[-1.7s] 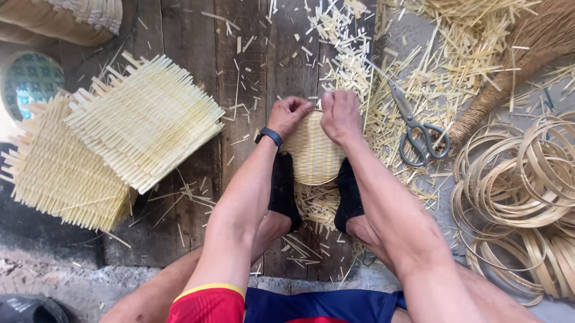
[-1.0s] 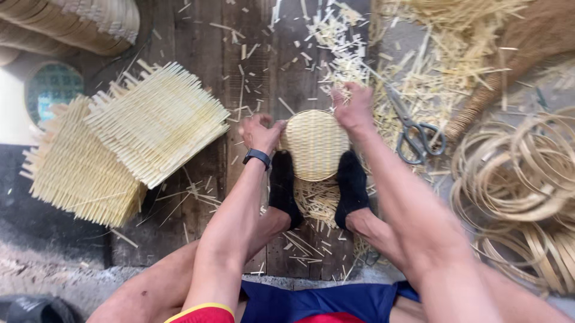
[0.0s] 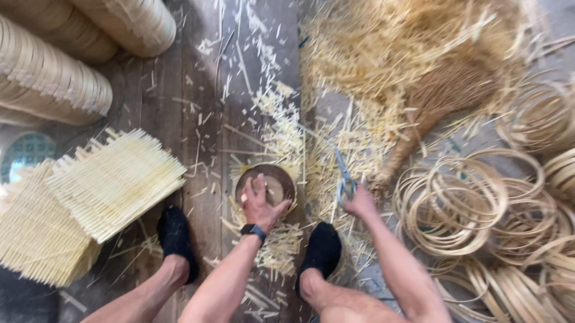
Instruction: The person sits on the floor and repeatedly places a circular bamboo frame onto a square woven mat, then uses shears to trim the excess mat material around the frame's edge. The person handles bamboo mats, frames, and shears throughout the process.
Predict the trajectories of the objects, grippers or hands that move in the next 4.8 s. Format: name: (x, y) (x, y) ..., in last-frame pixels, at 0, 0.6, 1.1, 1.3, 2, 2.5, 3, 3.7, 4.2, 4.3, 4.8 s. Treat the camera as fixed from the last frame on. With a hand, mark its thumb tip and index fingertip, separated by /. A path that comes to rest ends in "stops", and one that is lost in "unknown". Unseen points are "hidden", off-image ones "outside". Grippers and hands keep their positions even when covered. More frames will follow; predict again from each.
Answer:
large metal shears: (346, 178) (336, 187) (330, 178) (330, 180) (321, 177) (324, 179) (326, 179) (317, 177) (324, 179) (327, 180) (350, 158)
round wooden mold: (266, 189) (281, 188) (283, 186) (285, 190) stops
round woven bamboo tray with rim: (266, 189) (283, 189) (284, 187) (285, 191) stops
left hand: (289, 201)/(261, 173) (283, 214)/(287, 175) (294, 211)/(283, 173) (291, 214)/(288, 175) (295, 207)/(278, 173) (287, 217)/(284, 177) (296, 210)/(274, 173) (284, 220)/(292, 181) (290, 215)/(287, 178) (287, 217)/(288, 181) (297, 211)/(284, 179)
right hand: (349, 205)/(359, 192) (334, 199)/(348, 183) (336, 189)/(351, 180) (341, 185)/(352, 185) (337, 188)/(351, 178) (339, 184)/(348, 180) (338, 186)/(344, 180) (339, 188)/(346, 177) (336, 183)/(345, 181) (339, 182)/(345, 179) (346, 176)/(365, 173)

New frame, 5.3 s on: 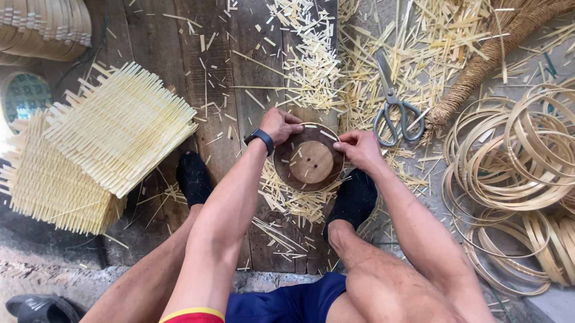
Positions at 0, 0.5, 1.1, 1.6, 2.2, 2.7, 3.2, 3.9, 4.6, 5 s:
round wooden mold: (309, 158) (309, 158) (311, 149) (310, 144) (313, 149) (348, 161) (333, 152) (299, 139) hidden hidden
round woven bamboo tray with rim: (309, 156) (309, 157) (311, 150) (309, 145) (309, 137) (280, 159) hidden hidden hidden hidden
woven bamboo mat: (122, 127) (122, 127) (122, 127) (122, 127) (122, 127) (122, 127) (122, 127) (112, 126) (290, 148) (292, 141)
left hand: (300, 127)/(298, 121) (280, 129)/(276, 124) (275, 154)/(280, 153) (288, 167)/(290, 164) (300, 139)/(301, 131) (249, 165)/(251, 169) (307, 136)/(309, 144) (161, 147)/(145, 135) (282, 191)/(289, 174) (259, 145)/(252, 138)
right hand: (333, 146)/(337, 141) (337, 154)/(340, 151) (338, 162)/(336, 160) (337, 156)/(343, 150) (305, 168)/(325, 147) (359, 176)/(355, 148) (356, 157)/(337, 147) (330, 157)/(325, 158) (331, 145)/(332, 136) (329, 143)/(332, 137)

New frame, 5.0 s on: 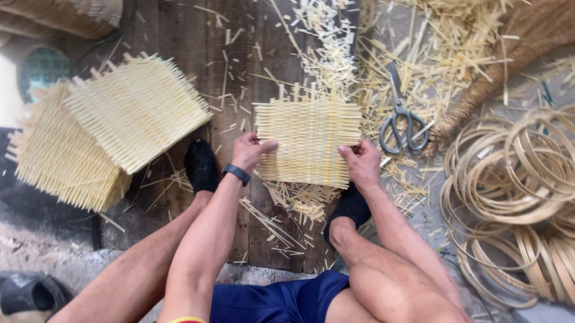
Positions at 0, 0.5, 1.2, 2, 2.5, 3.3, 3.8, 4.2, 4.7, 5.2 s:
bamboo hoop: hidden (566, 176) outside (346, 268) (323, 159) (310, 171) (308, 153) (309, 149) (311, 146) (313, 148)
left hand: (273, 144)/(266, 137) (273, 136)/(250, 123) (257, 125)/(235, 108) (315, 146)/(319, 197) (249, 141)/(266, 154) (274, 127)/(269, 145) (266, 133)/(267, 132) (272, 148)/(270, 138) (275, 142)/(271, 135) (278, 146)/(274, 138)
right hand: (341, 149)/(343, 144) (508, 154)/(526, 155) (565, 204)/(568, 206) (321, 206)/(322, 201) (411, 145)/(378, 151) (373, 146)/(376, 177) (348, 151)/(354, 143) (344, 147)/(348, 141) (347, 144)/(351, 140) (351, 148)/(356, 143)

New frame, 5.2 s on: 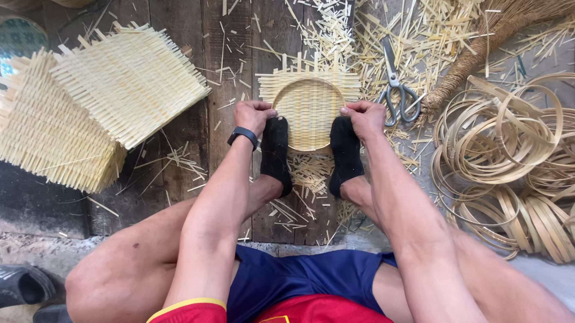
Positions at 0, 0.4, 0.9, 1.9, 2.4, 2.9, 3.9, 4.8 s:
large metal shears: (394, 82) (394, 82) (394, 82) (394, 82) (394, 82) (375, 96) (353, 118) (344, 108)
bamboo hoop: (308, 114) (309, 107) (312, 107) (305, 120) (299, 115) (293, 109) (302, 112) (305, 116)
left hand: (273, 114)/(269, 106) (304, 77)/(304, 70) (307, 72)/(305, 71) (314, 97)/(305, 80) (282, 145)/(293, 135) (311, 124)/(287, 87) (320, 132)/(304, 90) (319, 133)/(303, 93)
right hand: (344, 112)/(348, 108) (299, 149)/(306, 94) (295, 137)/(296, 96) (324, 70)/(322, 89) (420, 115)/(430, 113) (372, 127)/(384, 118) (350, 133)/(369, 122) (358, 124)/(374, 115)

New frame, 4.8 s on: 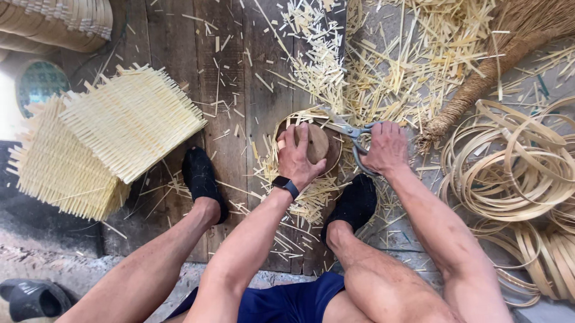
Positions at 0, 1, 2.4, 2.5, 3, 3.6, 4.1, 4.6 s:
large metal shears: (354, 133) (364, 134) (351, 129) (352, 130) (397, 115) stops
round wooden mold: (308, 146) (308, 147) (307, 145) (307, 145) (307, 146) (321, 154) (319, 155) (317, 149)
woven bamboo mat: (306, 145) (308, 146) (306, 145) (306, 146) (307, 147) (319, 154) (318, 155) (316, 149)
bamboo hoop: (308, 146) (308, 147) (306, 145) (306, 146) (307, 147) (319, 154) (318, 155) (316, 149)
left hand: (324, 162)/(305, 123) (319, 170)/(309, 126) (315, 170)/(311, 125) (309, 172)/(314, 129) (301, 125)/(289, 111) (310, 114)/(307, 111) (288, 146)/(284, 146) (301, 170)/(303, 168)
right hand: (369, 148)/(388, 139) (371, 142)/(384, 136) (362, 143)/(379, 130) (365, 138)/(380, 133) (384, 142)/(400, 127) (345, 151)/(349, 151) (348, 162)/(349, 165) (340, 167)/(338, 170)

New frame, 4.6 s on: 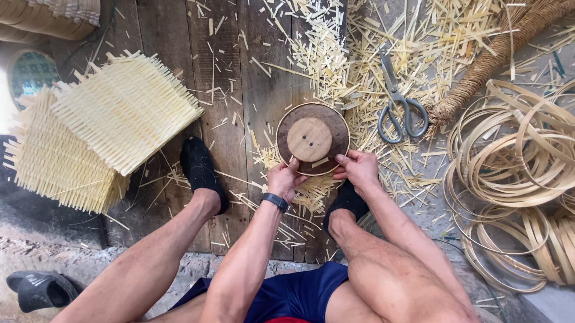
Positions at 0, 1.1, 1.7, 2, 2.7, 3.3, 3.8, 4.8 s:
round wooden mold: (313, 139) (349, 144) (326, 145) (300, 133) (293, 133) hidden hidden hidden
woven bamboo mat: (313, 139) (291, 146) hidden hidden hidden hidden hidden hidden
bamboo hoop: (313, 139) (291, 146) hidden hidden hidden hidden hidden hidden
woven bamboo mat: (128, 112) (128, 112) (128, 112) (128, 112) (221, 77) (301, 129) (307, 135) (307, 135)
bamboo hoop: hidden hidden hidden hidden hidden hidden (554, 156) (355, 260)
left hand: (297, 160)/(300, 158) (259, 144)/(260, 146) (308, 128)/(308, 126) (222, 122)/(219, 106) (238, 131)/(236, 116) (266, 136)/(258, 130) (247, 127)/(232, 120) (298, 118)/(310, 180)
right hand: (338, 157)/(335, 161) (374, 156)/(356, 135) (359, 143)/(337, 137) (334, 147)/(327, 139) (357, 130)/(349, 127) (331, 137)/(337, 129) (500, 144)/(529, 139) (322, 181)/(320, 185)

